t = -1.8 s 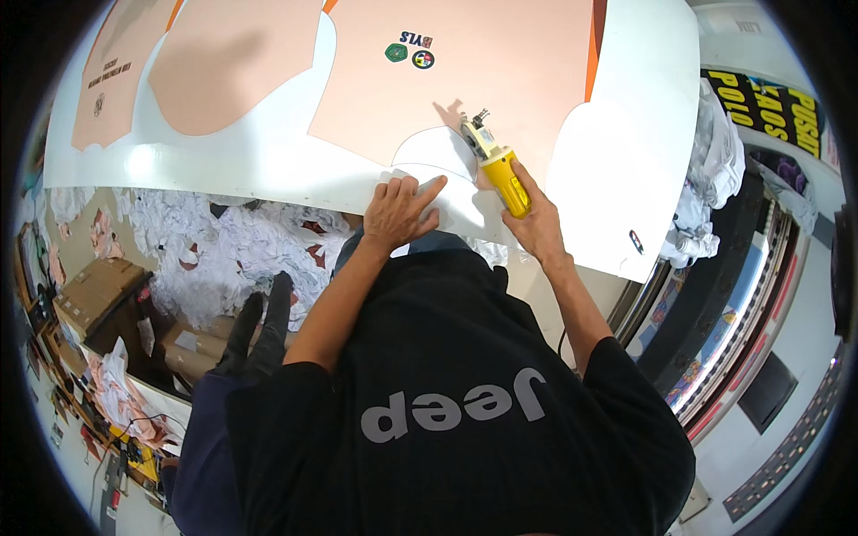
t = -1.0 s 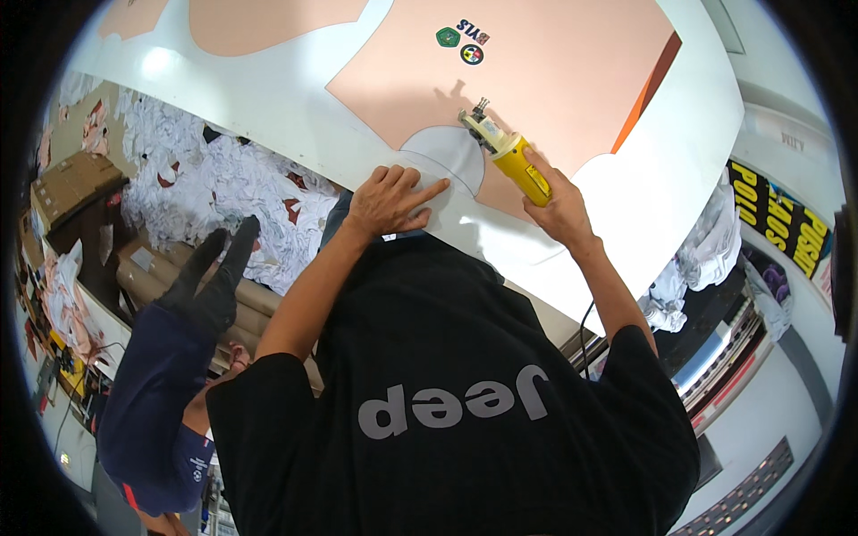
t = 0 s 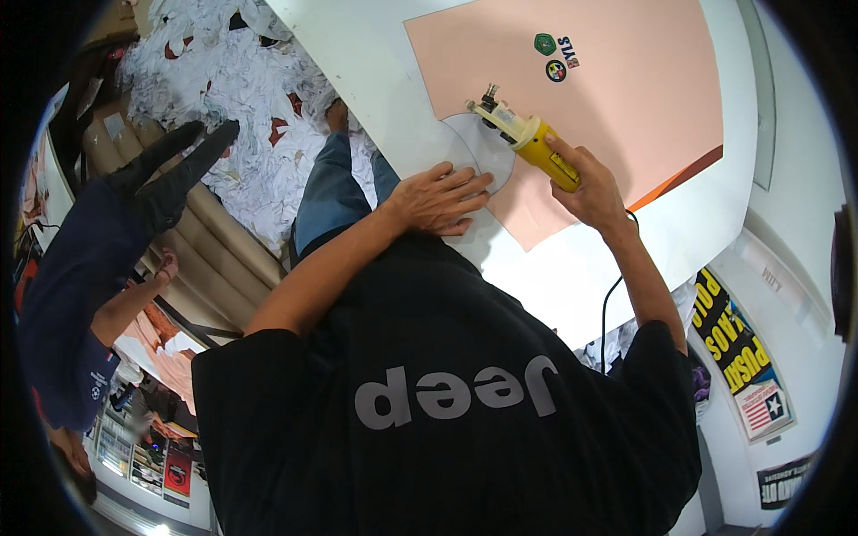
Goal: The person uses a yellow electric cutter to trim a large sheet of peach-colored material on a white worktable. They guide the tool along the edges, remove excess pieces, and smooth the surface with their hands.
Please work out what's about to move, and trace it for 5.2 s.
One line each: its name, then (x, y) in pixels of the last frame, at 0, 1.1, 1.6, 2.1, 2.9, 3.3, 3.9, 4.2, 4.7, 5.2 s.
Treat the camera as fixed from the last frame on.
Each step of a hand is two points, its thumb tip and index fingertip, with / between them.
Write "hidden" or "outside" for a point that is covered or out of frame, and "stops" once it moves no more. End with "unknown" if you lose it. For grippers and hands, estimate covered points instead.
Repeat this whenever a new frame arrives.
yellow electric rotary cutter: (531, 142) (479, 181) (462, 173) (465, 149) (441, 91) (434, 41) outside outside outside outside
small white neckline fabric scrap: (480, 147) (423, 185) hidden hidden hidden hidden hidden hidden hidden hidden
left hand: (467, 221)/(484, 196) (395, 207)/(384, 201) (315, 175)/(306, 174) (295, 172)/(287, 174) (285, 163)/(279, 166) (280, 99)/(281, 96) outside/(274, 14) stops
right hand: (555, 183)/(545, 136) (485, 227)/(498, 179) (456, 223)/(482, 175) (460, 198)/(486, 146) (441, 153)/(466, 88) (435, 101)/(461, 39) (434, 29)/outside (447, 18)/outside outside outside

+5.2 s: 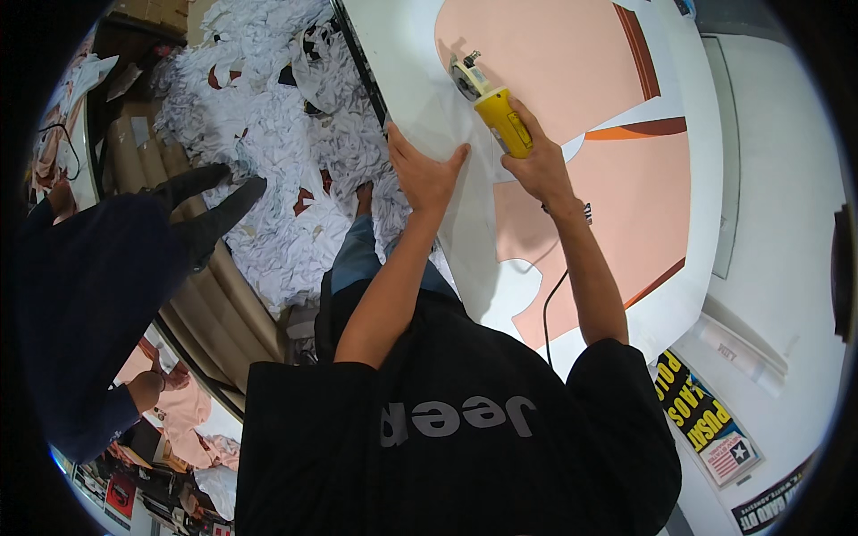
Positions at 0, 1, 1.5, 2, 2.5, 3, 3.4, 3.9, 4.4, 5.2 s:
yellow electric rotary cutter: (492, 107) (465, 50) (466, 18) outside outside outside outside outside outside outside
left hand: (467, 149)/(386, 124) (471, 159)/(404, 132) (470, 162)/(403, 132) (471, 195)/(409, 140) (406, 85)/(378, 96) (408, 5)/outside (422, 22)/(417, 3) (420, 30)/(418, 9) (288, 11)/(268, 27) outside
right hand: (509, 156)/(511, 99) (455, 100)/(490, 45) (444, 61)/(491, 16) (483, 29)/outside (482, 22)/outside (461, 9)/outside outside outside outside outside

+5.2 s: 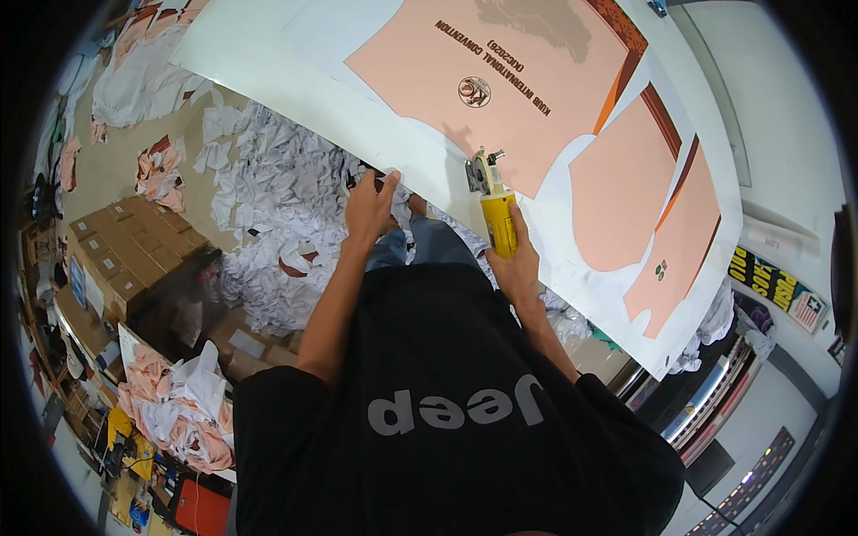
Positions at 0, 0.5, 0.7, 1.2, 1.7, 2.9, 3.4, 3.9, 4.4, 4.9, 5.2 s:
yellow electric rotary cutter: (495, 208) (494, 202) (495, 196) (494, 175) (482, 151) (445, 133) (439, 131) (420, 107) (394, 80) (373, 73) (366, 87)
left hand: (396, 173)/(381, 182) (395, 172)/(382, 184) (396, 170)/(383, 185) (396, 170)/(383, 189) (397, 171)/(388, 184) (400, 172)/(387, 189) (408, 175)/(393, 189) (355, 207)/(344, 219) (285, 248)/(285, 261) (276, 58)/(271, 54) (326, 44)/(337, 15)
right hand: (490, 252)/(514, 204) (490, 246)/(511, 196) (495, 240)/(513, 190) (503, 218)/(510, 166) (503, 192)/(497, 138) (472, 175)/(458, 117) (460, 175)/(455, 119) (440, 150)/(436, 91) (413, 120)/(408, 64) (389, 113)/(389, 61) (366, 131)/(383, 81)

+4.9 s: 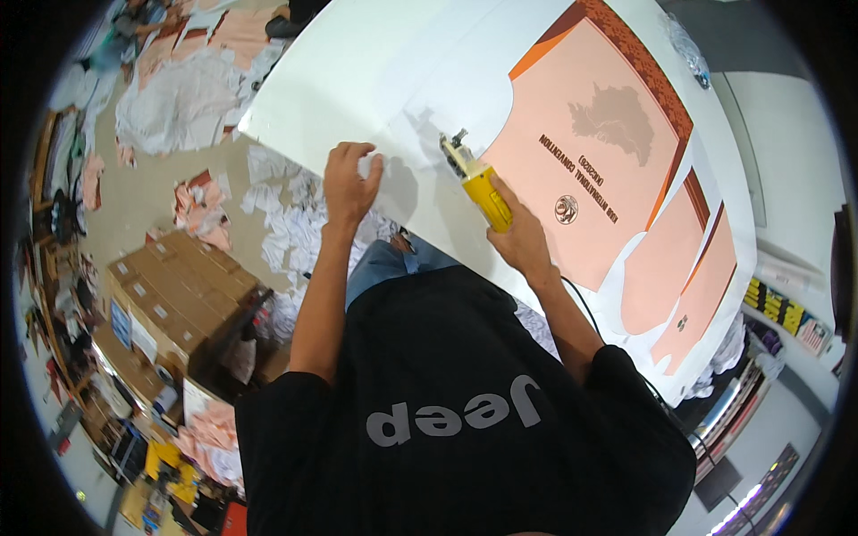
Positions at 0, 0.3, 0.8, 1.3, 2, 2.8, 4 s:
yellow electric rotary cutter: (479, 185) (471, 197) (438, 228) (448, 219) (502, 167) (530, 130) (510, 110)
left hand: (378, 155)/(370, 147) (424, 139)/(434, 104) (418, 149)/(438, 118) (415, 151)/(437, 121) (415, 151)/(435, 120) (414, 153)/(433, 124) (432, 109)/(451, 79)
right hand: (494, 228)/(494, 175) (474, 244)/(488, 194) (400, 255)/(452, 242) (408, 240)/(468, 229) (469, 199)/(520, 177) (515, 168)/(549, 130) (480, 143)/(530, 118)

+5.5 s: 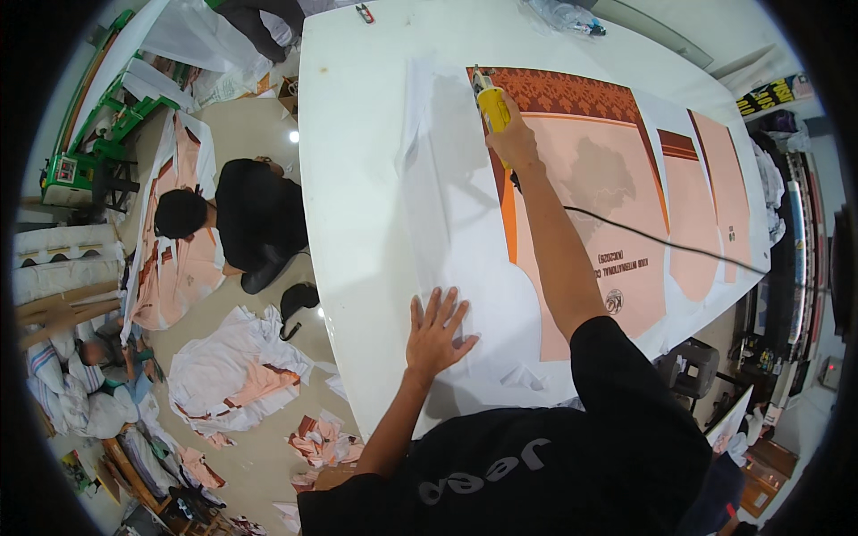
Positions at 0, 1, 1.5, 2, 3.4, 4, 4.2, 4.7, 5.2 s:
yellow electric rotary cutter: (491, 102) (636, 286) (691, 388) (692, 378) (667, 339) (666, 324) (665, 319) (665, 294) (667, 267)
long white fabric offcut: (459, 255) (491, 281) (619, 353) hidden hidden hidden hidden hidden hidden
left hand: (474, 336)/(464, 303) (527, 389)/(517, 344) (596, 383)/(604, 363) (625, 410)/(621, 393) (558, 323)/(545, 295) stops
right hand: (491, 138)/(505, 92) (619, 324)/(656, 280) (668, 410)/(701, 390) (677, 395)/(700, 377) (663, 367)/(675, 336) (664, 353)/(672, 323) (663, 349)/(671, 318) (661, 325)/(673, 293) (659, 298)/(674, 266)

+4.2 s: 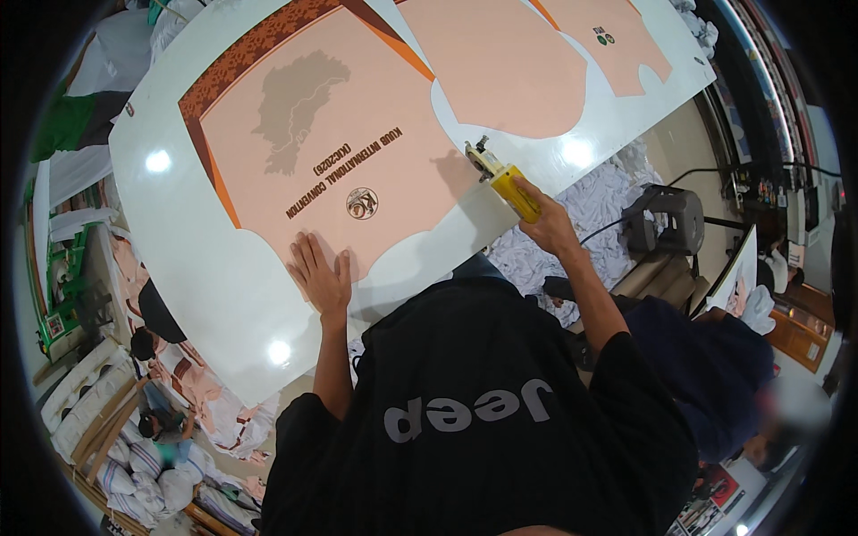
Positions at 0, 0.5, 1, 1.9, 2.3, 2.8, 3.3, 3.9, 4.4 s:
yellow electric rotary cutter: (507, 182) (476, 151) (456, 118) (452, 90) (454, 86) (461, 87) (446, 64) (403, 19) outside
right hand: (526, 222)/(516, 177) (494, 194)/(490, 144) (464, 162)/(472, 111) (453, 132)/(470, 83) (452, 131)/(471, 82) (473, 127)/(475, 76) (463, 100)/(456, 52) (421, 46)/(415, 9) (387, 15)/outside

